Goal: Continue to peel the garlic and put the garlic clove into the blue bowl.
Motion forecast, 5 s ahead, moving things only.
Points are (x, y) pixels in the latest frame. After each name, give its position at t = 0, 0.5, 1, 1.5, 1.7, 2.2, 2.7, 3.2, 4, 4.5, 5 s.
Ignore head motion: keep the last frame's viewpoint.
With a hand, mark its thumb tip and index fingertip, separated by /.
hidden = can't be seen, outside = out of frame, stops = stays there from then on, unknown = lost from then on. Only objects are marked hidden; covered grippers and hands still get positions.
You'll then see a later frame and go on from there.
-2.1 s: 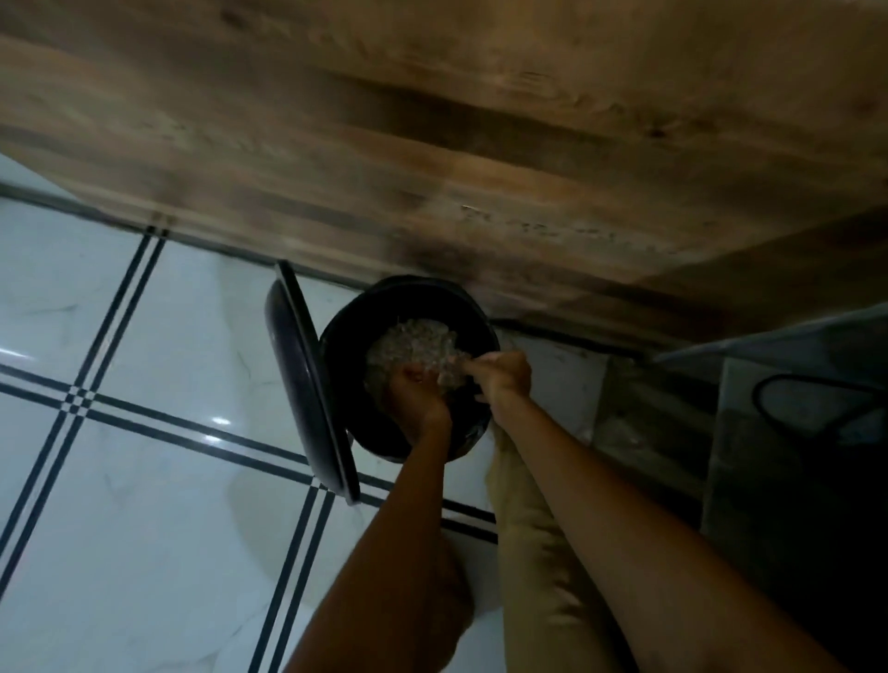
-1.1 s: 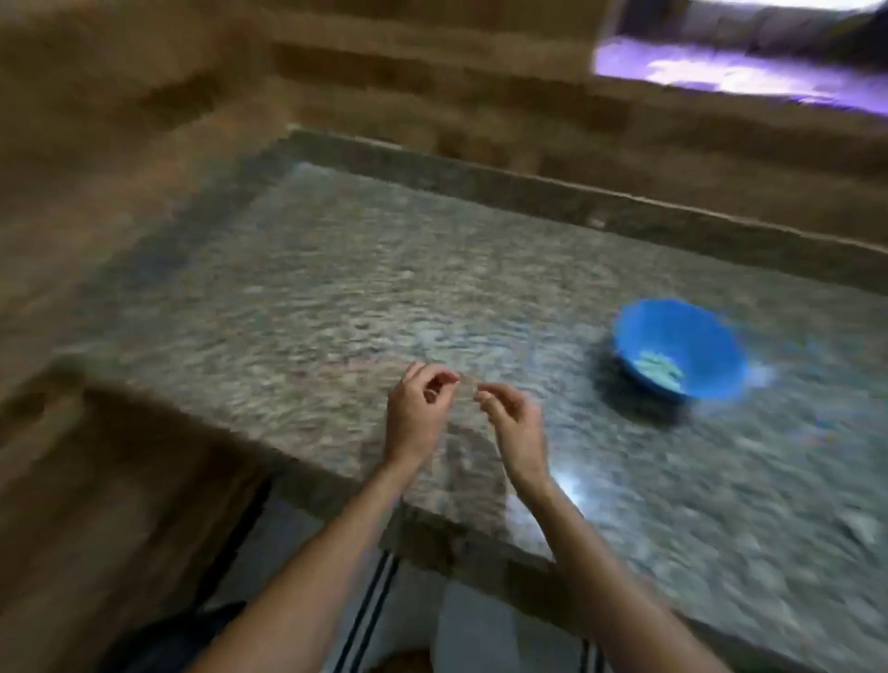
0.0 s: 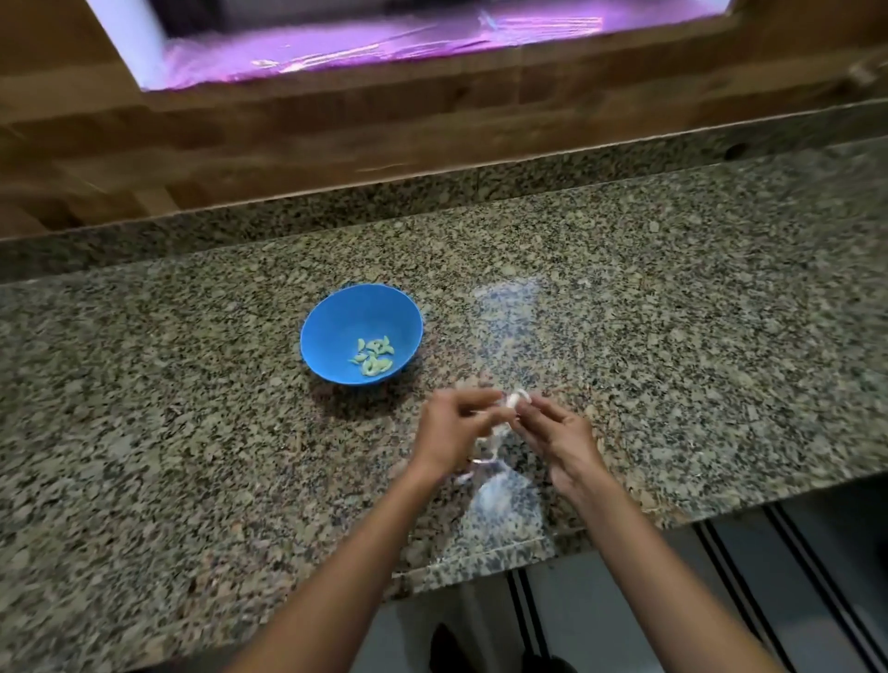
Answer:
partial white garlic bulb: (518, 400) (509, 395) (517, 390) (567, 408) (591, 396) (594, 416) stops
garlic clove: hidden hidden hidden (468, 428) (470, 425) (476, 418) (474, 426) (482, 427) (483, 440) (481, 430) (480, 428)
left hand: (508, 407)/(504, 387) (507, 405)/(502, 386) (507, 394)/(506, 382) (473, 428)/(473, 424) (474, 428)/(474, 429) (479, 419)/(477, 427) (472, 422)/(471, 433) (466, 418)/(472, 419) (480, 434)/(486, 456) (472, 426)/(474, 443) (472, 417)/(474, 433)
right hand: (519, 409)/(520, 397) (512, 397)/(502, 389) (518, 392)/(508, 390) (570, 397)/(565, 405) (579, 394)/(584, 400) (481, 420)/(468, 414) (479, 428)/(475, 430) (483, 424)/(484, 438) (494, 438)/(487, 433) (482, 435)/(476, 438) (484, 429)/(479, 426)

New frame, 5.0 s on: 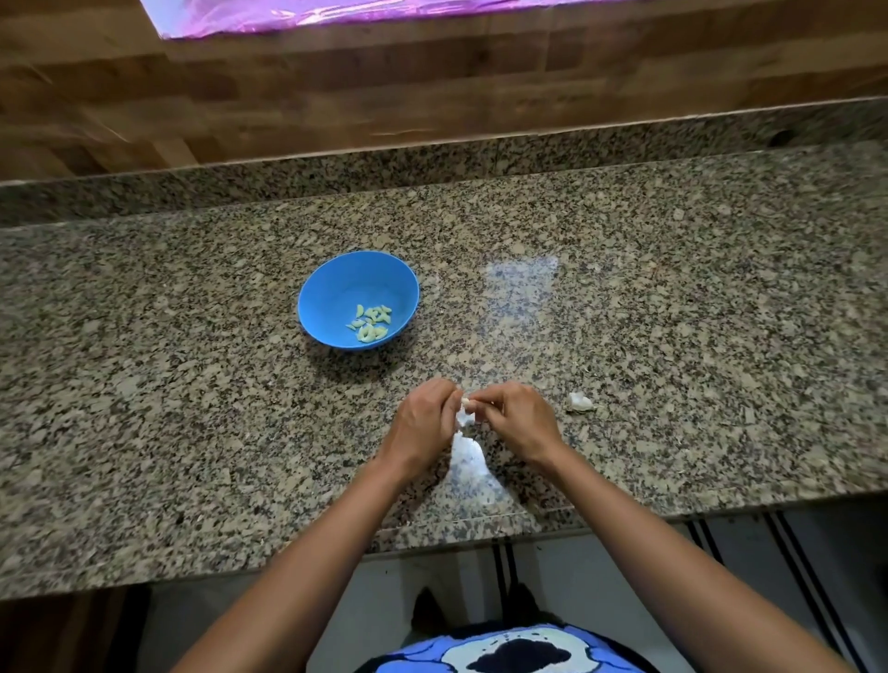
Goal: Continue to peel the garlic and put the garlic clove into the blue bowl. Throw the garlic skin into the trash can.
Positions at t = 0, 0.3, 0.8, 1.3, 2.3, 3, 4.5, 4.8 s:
garlic clove: (465, 402) (471, 402) (471, 403) (472, 411) (389, 403) hidden hidden hidden
bits of garlic skin: hidden hidden hidden hidden (508, 443) (297, 507) outside hidden
left hand: (456, 390)/(456, 407) (458, 393)/(460, 406) (460, 396)/(460, 406) (472, 406)/(473, 387) (457, 463)/(475, 437) (297, 509)/(291, 497) outside unknown
right hand: (467, 403)/(464, 400) (471, 399)/(467, 393) (476, 405)/(471, 395) (471, 421)/(470, 415) (511, 428)/(511, 427) (298, 487)/(293, 471) outside outside

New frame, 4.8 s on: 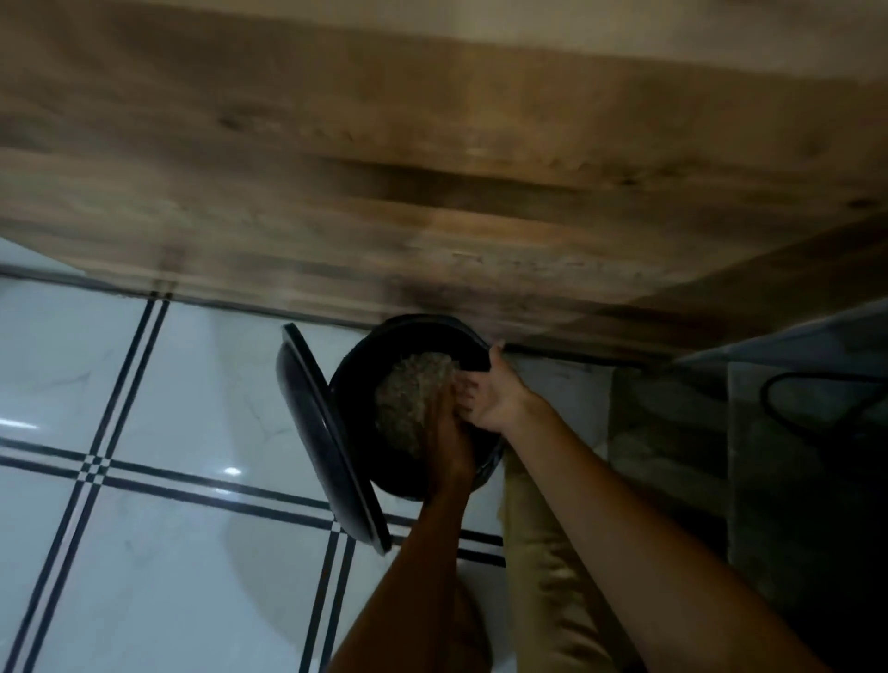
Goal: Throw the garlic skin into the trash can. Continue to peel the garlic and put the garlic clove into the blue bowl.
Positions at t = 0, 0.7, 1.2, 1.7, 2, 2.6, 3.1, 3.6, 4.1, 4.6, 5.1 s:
right hand: (492, 342)/(441, 377) outside/(820, 450) unknown

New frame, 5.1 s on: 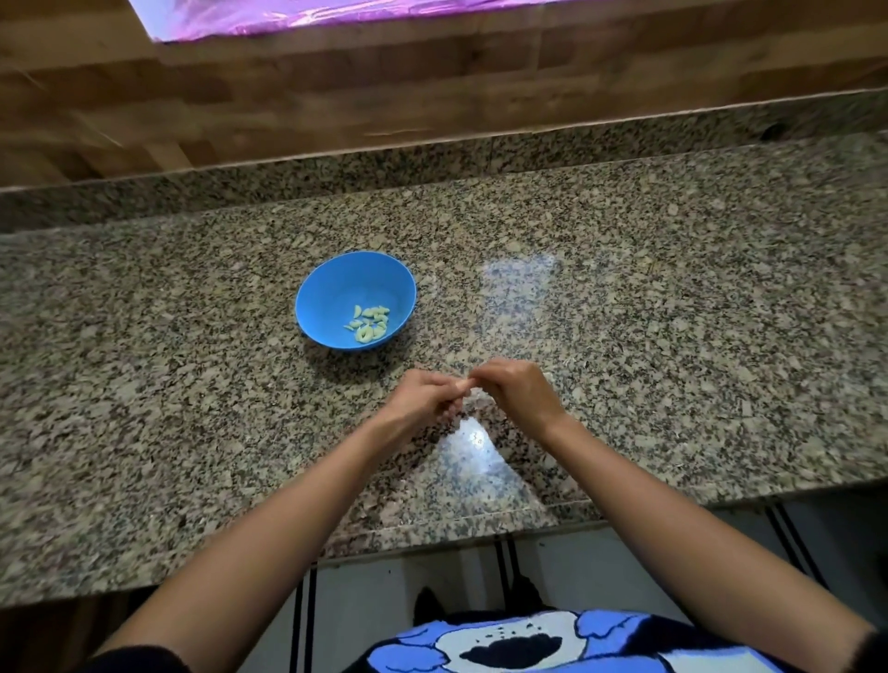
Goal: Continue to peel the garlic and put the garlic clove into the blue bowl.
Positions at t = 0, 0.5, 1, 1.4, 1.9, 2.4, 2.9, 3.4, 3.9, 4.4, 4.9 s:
left hand: (466, 385)/(472, 398) (444, 392)/(458, 390) (461, 382)/(461, 370) (461, 390)/(463, 377) (457, 389)/(460, 384) (450, 379)/(455, 376) (462, 382)/(465, 369) (449, 372)/(454, 368) (458, 385)/(461, 377) (453, 383)/(456, 363) (459, 387)/(462, 377)
right hand: (470, 374)/(468, 380) (476, 393)/(473, 398) (472, 384)/(461, 388) (470, 388)/(460, 394) (464, 390)/(459, 389) (465, 395)/(455, 392) (467, 376)/(459, 378) (475, 380)/(472, 396) (461, 384)/(456, 385) stops

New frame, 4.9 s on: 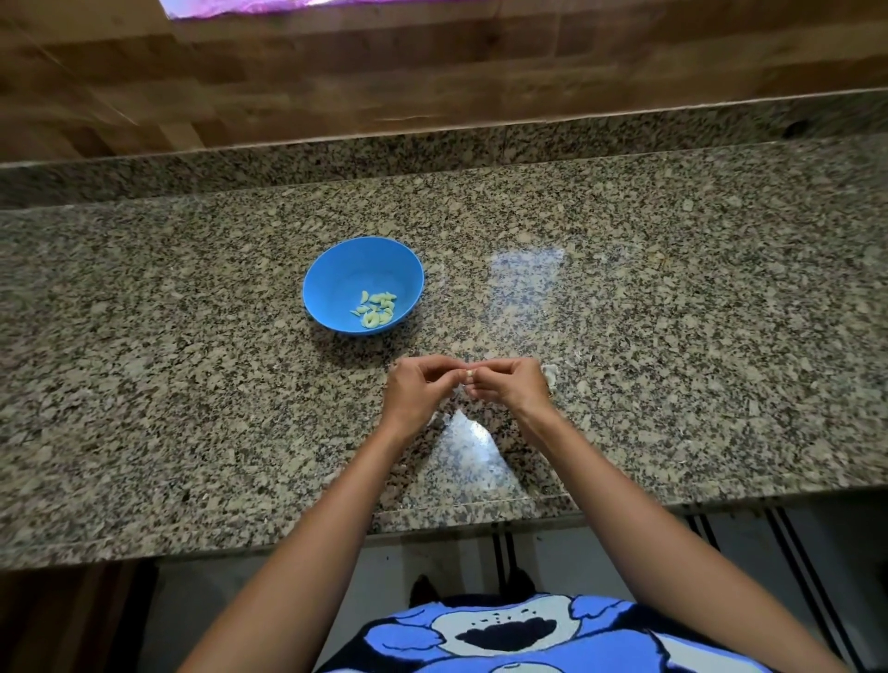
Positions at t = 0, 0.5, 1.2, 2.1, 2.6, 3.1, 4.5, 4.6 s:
garlic clove: (468, 375) (460, 370) (459, 364) (465, 363) (459, 370) (463, 361) (445, 368) (447, 363)
bits of garlic skin: hidden hidden hidden hidden hidden hidden (487, 365) (469, 362)
left hand: (463, 375)/(467, 366) (455, 367)/(462, 370) (454, 361)/(460, 363) (458, 363)/(463, 357) (453, 368)/(462, 368) (452, 357)/(461, 358) (442, 375)/(449, 376) (443, 372)/(450, 373)
right hand: (470, 376)/(465, 372) (467, 373)/(464, 363) (465, 367)/(460, 363) (470, 360)/(464, 366) (459, 374)/(454, 374) (469, 363)/(464, 371) (492, 366)/(486, 360) (478, 364)/(469, 359)

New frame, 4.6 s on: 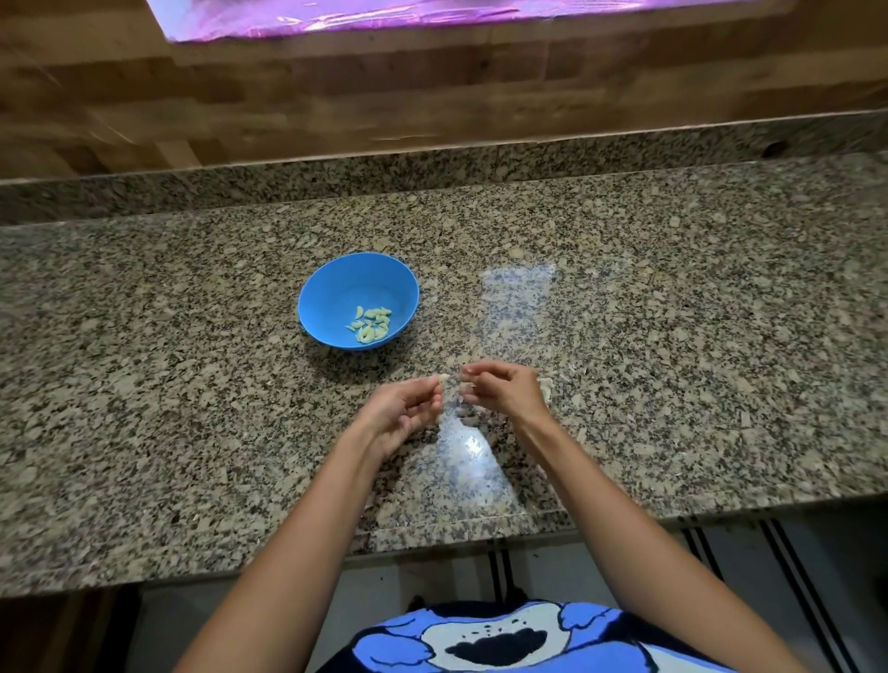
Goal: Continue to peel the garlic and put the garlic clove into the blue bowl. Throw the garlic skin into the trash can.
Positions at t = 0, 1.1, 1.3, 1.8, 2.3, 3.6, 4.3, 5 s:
garlic clove: (443, 377) (396, 388) (404, 393) (404, 393) (404, 393) (404, 393) hidden hidden
bits of garlic skin: (465, 376) (489, 387) (531, 390) (545, 401) (506, 404) (654, 400) outside outside
left hand: (438, 387)/(445, 388) (396, 392)/(398, 375) (475, 377)/(465, 343) (489, 455)/(499, 431) (369, 486)/(396, 469) (617, 425)/(622, 424) outside outside
right hand: (473, 378)/(465, 373) (501, 380)/(499, 374) (540, 391)/(538, 382) (550, 400)/(551, 393) (510, 403)/(512, 396) (656, 404)/(651, 394) outside outside

